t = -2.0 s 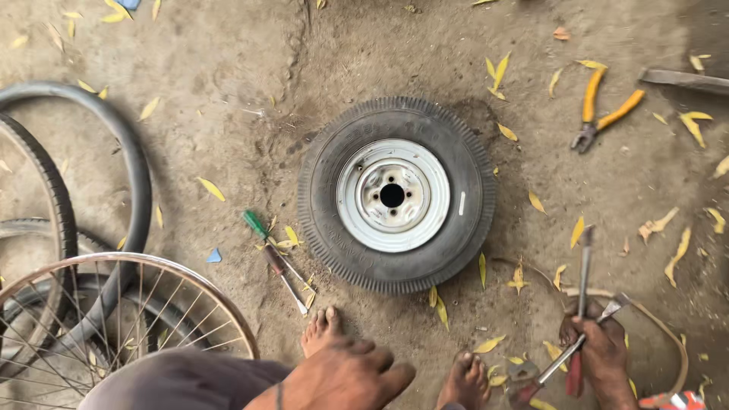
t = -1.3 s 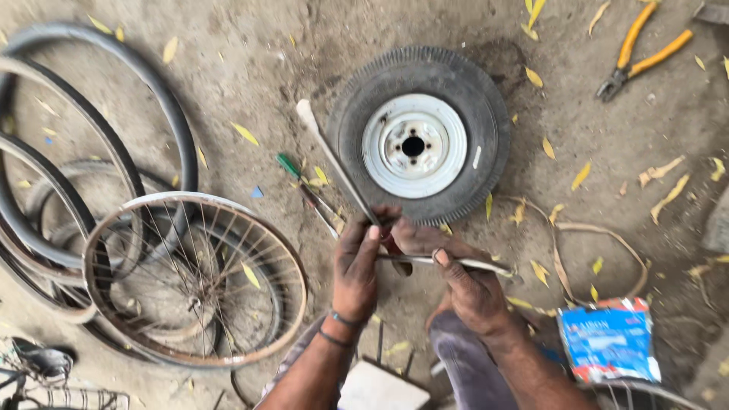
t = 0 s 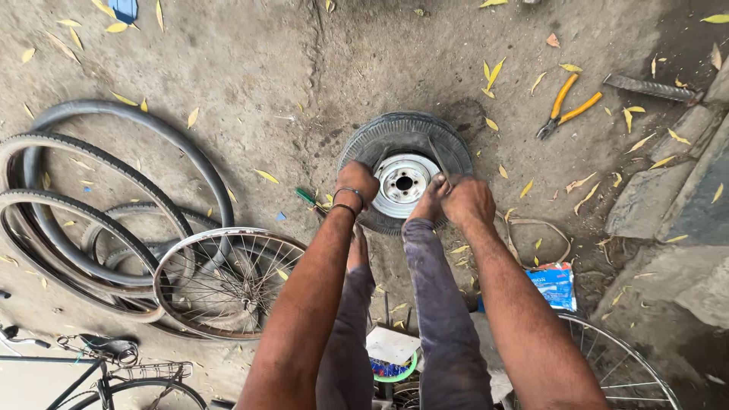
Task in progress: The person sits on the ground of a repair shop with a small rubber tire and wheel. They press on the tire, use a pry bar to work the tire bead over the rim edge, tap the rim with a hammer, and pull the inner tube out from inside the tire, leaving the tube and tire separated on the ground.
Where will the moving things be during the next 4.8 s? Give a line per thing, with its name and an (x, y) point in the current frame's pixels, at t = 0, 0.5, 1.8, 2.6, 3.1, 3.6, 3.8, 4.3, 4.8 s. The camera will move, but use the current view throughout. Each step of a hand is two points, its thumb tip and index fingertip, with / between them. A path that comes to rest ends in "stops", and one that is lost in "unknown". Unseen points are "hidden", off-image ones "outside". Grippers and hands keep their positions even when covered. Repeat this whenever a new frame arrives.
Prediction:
small rubber tire on white rim: (404, 178) (404, 178) (404, 178) (417, 194) (417, 185) (415, 183) (414, 183) (413, 182) (414, 174)
steel pry bar with red handle: (375, 166) (377, 172) hidden hidden (396, 224) (406, 222) (403, 222) (384, 219) (392, 204)
steel pry bar with red handle: (442, 169) (447, 165) (451, 169) (456, 236) (464, 202) (463, 218) (463, 221) (442, 220) (431, 208)
left hand: (370, 184)/(371, 195) (367, 181)/(366, 149) (388, 162)/(384, 159) (390, 249)/(380, 235) (398, 247)/(392, 237) (415, 261)/(398, 248) (406, 261)/(396, 251) (380, 246)/(374, 242) (389, 219)/(376, 218)
right hand: (442, 188)/(450, 187) (454, 189)/(458, 180) (460, 198)/(462, 181) (471, 268)/(472, 258) (468, 217)/(469, 203) (485, 246)/(483, 229) (482, 247)/(482, 235) (440, 246)/(440, 253) (417, 234)/(424, 232)

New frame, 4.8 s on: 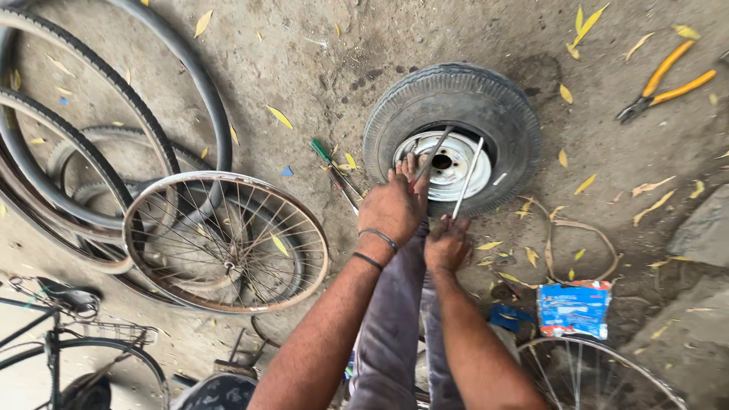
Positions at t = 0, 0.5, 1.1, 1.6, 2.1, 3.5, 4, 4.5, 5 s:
small rubber tire on white rim: (451, 142) (453, 144) (448, 151) (443, 153) (442, 151) (452, 152) (434, 149) (427, 146) (492, 169)
steel pry bar with red handle: (428, 163) (440, 189) (440, 180) (438, 164) (439, 176) (440, 174) (433, 171) (436, 174) (440, 176)
steel pry bar with red handle: (466, 184) (463, 189) (488, 183) (512, 172) (539, 209) (488, 224) (427, 210) (475, 208) (554, 232)
left hand: (423, 181)/(404, 181) (440, 242)/(424, 223) (440, 224)/(432, 218) (442, 220)/(434, 223) (460, 237)/(451, 228) (464, 203)/(457, 185) (445, 210)/(438, 180) (436, 224)/(438, 204) (490, 223)/(509, 198)
right hand: (444, 214)/(453, 214) (430, 213)/(429, 220) (492, 225)/(501, 223) (550, 197)/(563, 204) (575, 246)/(590, 239) (486, 252)/(482, 254) (410, 230)/(412, 239) (501, 233)/(511, 233) (631, 234)/(618, 229)

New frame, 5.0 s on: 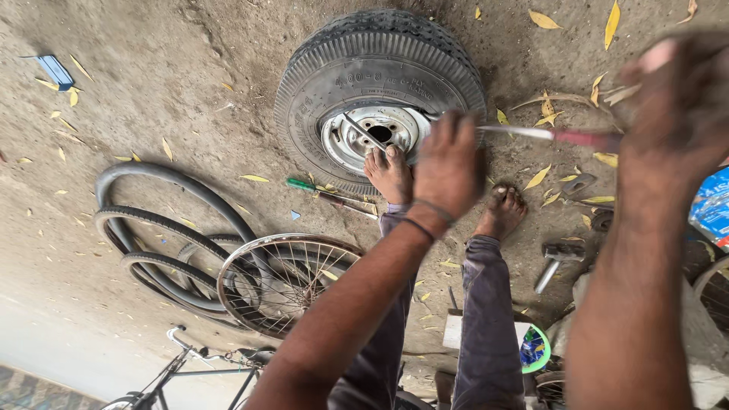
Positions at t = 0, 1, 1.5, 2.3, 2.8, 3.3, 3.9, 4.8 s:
steel pry bar with red handle: (524, 132) (504, 117) (460, 178) (402, 177) (472, 162) (517, 163) (507, 163) (442, 188)
left hand: (472, 157)/(474, 115) (525, 155)/(532, 113) (482, 161)/(476, 170) (419, 171)/(413, 164) (415, 160)/(403, 161) (492, 191)/(502, 150) (530, 190)/(545, 179) (471, 189)/(441, 170)
right hand: (645, 62)/(638, 61) (599, 49)/(578, 68) (484, 222)/(481, 219) (363, 226)/(366, 229) (500, 207)/(513, 206) (616, 135)/(598, 142) (606, 141)/(579, 148) (446, 231)/(444, 228)

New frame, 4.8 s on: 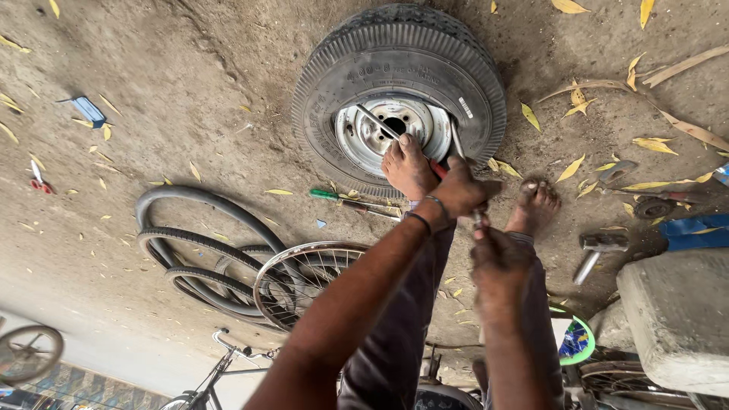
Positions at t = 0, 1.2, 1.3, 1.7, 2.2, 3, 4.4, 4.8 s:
small rubber tire on white rim: (398, 105) (404, 116) (402, 128) (409, 118) (412, 121) (403, 114) (414, 110) (411, 107)
steel pry bar with red handle: (393, 134) (410, 129) (371, 129) (319, 161) (338, 205) stops
steel pry bar with red handle: (470, 188) (434, 170) (432, 179) (447, 173) (514, 195) (454, 204) (476, 214) (473, 214)
left hand: (502, 186)/(468, 166) (415, 123)/(406, 121) (386, 146)/(379, 142) (316, 184)/(313, 181) (489, 200)/(470, 191) (480, 211)/(458, 187) (485, 209)/(464, 191) (491, 197)/(464, 182)
right hand: (478, 234)/(477, 230) (394, 221)/(393, 222) (395, 226)/(396, 231) (414, 218)/(418, 224) (531, 242)/(529, 249) (444, 243)/(435, 254) (492, 252)/(491, 259) (481, 248)/(476, 254)

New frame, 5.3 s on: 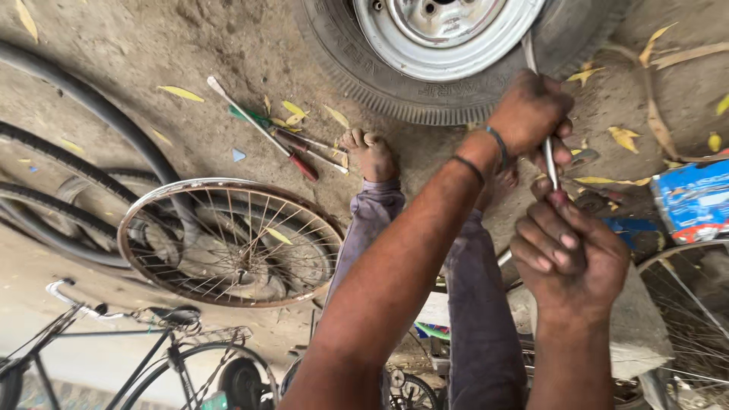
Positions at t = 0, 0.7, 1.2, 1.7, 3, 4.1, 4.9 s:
small rubber tire on white rim: (453, 17) (412, 1) (426, 8) (429, 5) outside outside (479, 22)
steel pry bar with red handle: (544, 131) (405, 71) (460, 160) (459, 157) (416, 173) (507, 124) (493, 98)
left hand: (563, 104)/(557, 111) (407, 188)/(405, 193) (467, 156)/(455, 144) (487, 148)/(455, 128) (339, 147)/(334, 152) (479, 80)/(489, 90) (314, 42)/(332, 52)
right hand: (567, 204)/(542, 193) (339, 103)/(339, 106) (455, 213)/(446, 216) (466, 201)/(459, 209) (399, 206)/(398, 201) (575, 65)/(583, 85) (511, 154)/(526, 175)

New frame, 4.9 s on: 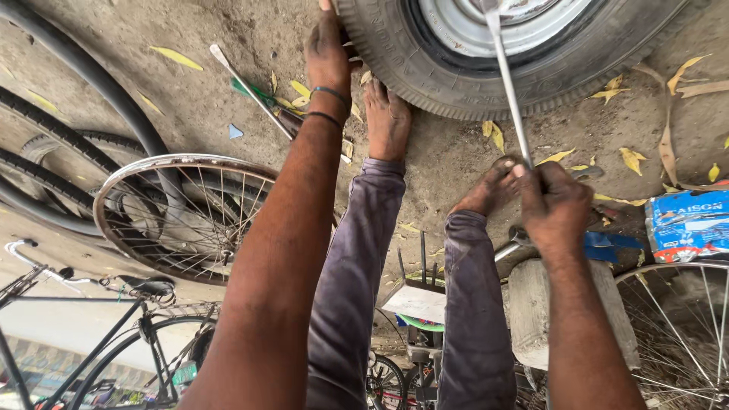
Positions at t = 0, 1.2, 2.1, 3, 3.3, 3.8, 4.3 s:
small rubber tire on white rim: (507, 17) outside outside (654, 9) outside (503, 66) (509, 70)
steel pry bar with red handle: (513, 102) (521, 68) (618, 135) stops
left hand: (331, 16)/(348, 30) (347, 17)/(382, 21) (437, 78)/(448, 17) (537, 117)/(675, 12) (546, 41)/outside (310, 70)/(317, 47) (310, 59)/(294, 54)
right hand: (527, 165)/(537, 187) (581, 112)/(576, 97) (449, 223)/(455, 222) (393, 220)/(394, 222) (399, 220)/(398, 222) (417, 233)/(411, 232) (487, 234)/(482, 233)

